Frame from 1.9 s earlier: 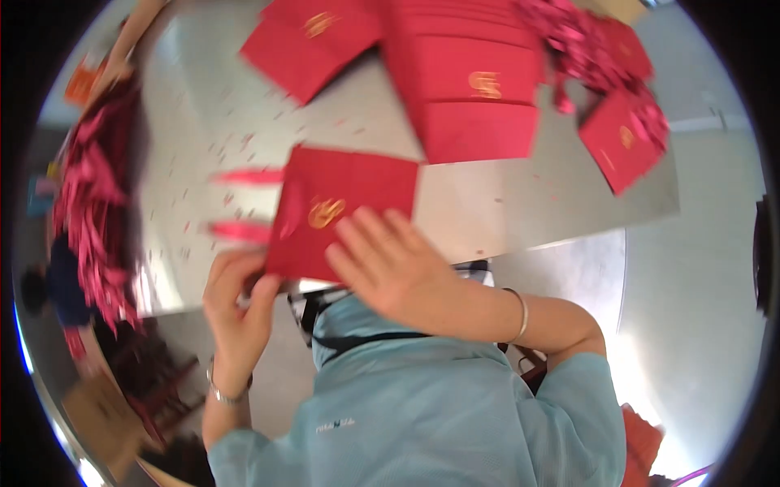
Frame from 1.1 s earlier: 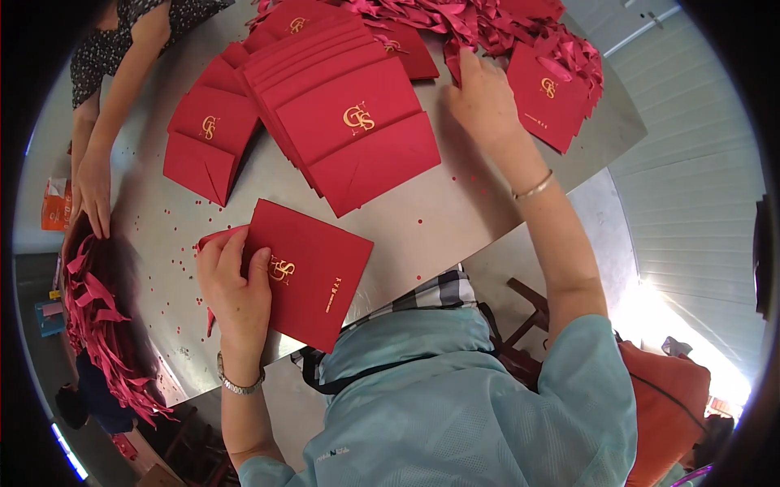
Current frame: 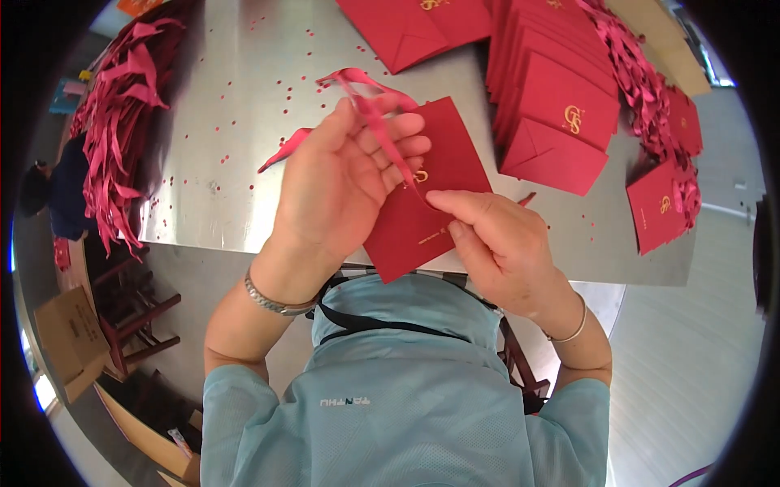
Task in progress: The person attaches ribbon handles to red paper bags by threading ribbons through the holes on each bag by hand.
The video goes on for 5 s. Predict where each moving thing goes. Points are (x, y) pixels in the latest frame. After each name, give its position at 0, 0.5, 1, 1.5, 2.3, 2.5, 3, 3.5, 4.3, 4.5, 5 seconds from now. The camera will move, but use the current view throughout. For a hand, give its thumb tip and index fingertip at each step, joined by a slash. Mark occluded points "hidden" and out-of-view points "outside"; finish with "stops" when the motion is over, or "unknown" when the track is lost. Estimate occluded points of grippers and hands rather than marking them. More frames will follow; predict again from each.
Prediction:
red paper bag with gold logo: (424, 201) (424, 201) (409, 197) (411, 192) (406, 203) (406, 203) (402, 206) (405, 197) (444, 194) (444, 194) (470, 219)
pink satin ribbon: (400, 161) (461, 259) (462, 242) (469, 248) (466, 250) (466, 249) (472, 247) (460, 219) (497, 185) (511, 205) (490, 213)
left hand: (343, 102)/(401, 102) (429, 159)/(444, 155) (406, 137)/(403, 115) (402, 136)/(420, 126) (396, 136)/(409, 130) (395, 134)/(409, 127) (407, 124)/(426, 119) (394, 121)/(401, 114) (317, 173)/(327, 134) (367, 189)/(369, 160) (396, 178)/(399, 159)
right hand: (450, 228)/(434, 200) (460, 132)/(447, 127) (443, 155)/(441, 146) (447, 141)/(447, 142) (429, 142)/(443, 136) (424, 134)/(437, 119) (432, 149)/(446, 124) (423, 167)/(443, 106) (491, 158)/(481, 126) (552, 187)/(549, 163) (509, 290)/(510, 285)

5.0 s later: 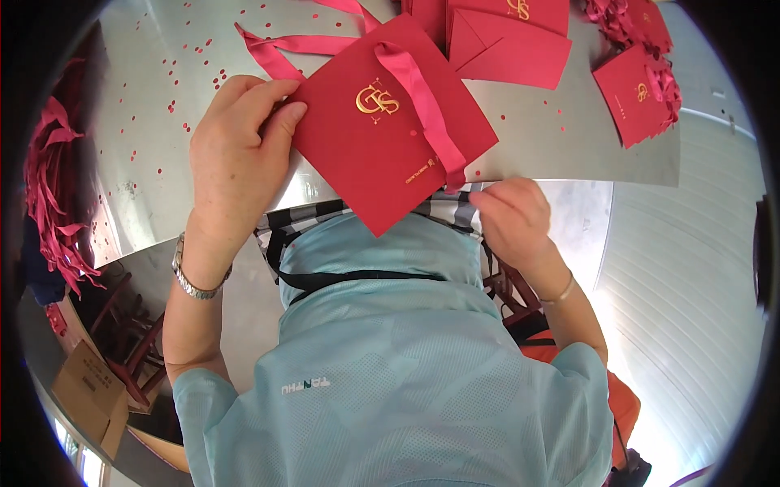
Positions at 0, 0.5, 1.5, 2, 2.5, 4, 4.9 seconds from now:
red paper bag with gold logo: (392, 125) (383, 127) (344, 144) (340, 149) (340, 149) (338, 98) (335, 114)
pink satin ribbon: (433, 122) (417, 150) (350, 110) (342, 124) (333, 120) (347, 43) (367, 100)
left hand: (296, 106)/(295, 86) (296, 99)/(294, 85) (283, 122)/(290, 119) (283, 116)/(288, 114) (285, 119)/(292, 115) (263, 92)/(272, 91) (252, 120)/(261, 113)
right hand: (475, 204)/(473, 197) (431, 218)/(417, 216) (330, 117)/(337, 115) (318, 131)/(330, 130) (311, 125)/(336, 124) (284, 102)/(323, 109) (371, 153)/(342, 96)

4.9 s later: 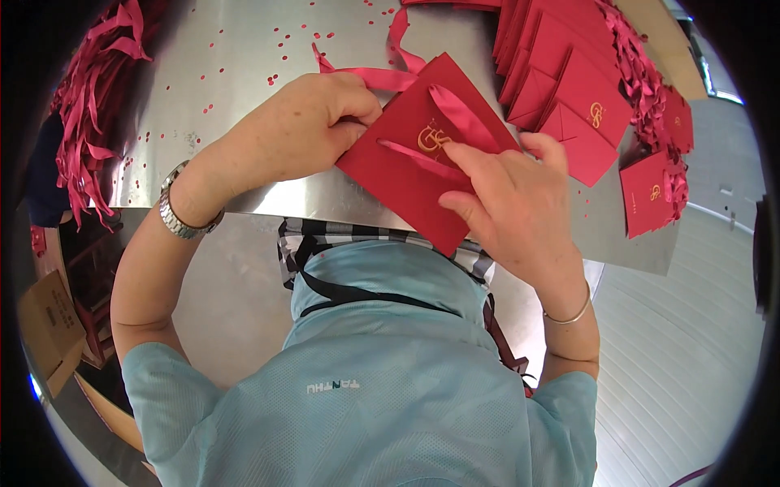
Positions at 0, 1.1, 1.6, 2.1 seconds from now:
red paper bag with gold logo: (433, 156) (422, 160) (382, 182) (395, 180)
pink satin ribbon: (457, 152) (410, 153) (385, 137) (383, 122)
left hand: (349, 127)/(360, 125) (271, 108)/(276, 108) (230, 62)/(240, 55) (346, 115)/(356, 89)
right hand: (452, 199)/(453, 146) (439, 138)/(440, 120) (402, 194)/(413, 74) (411, 148)/(420, 62)

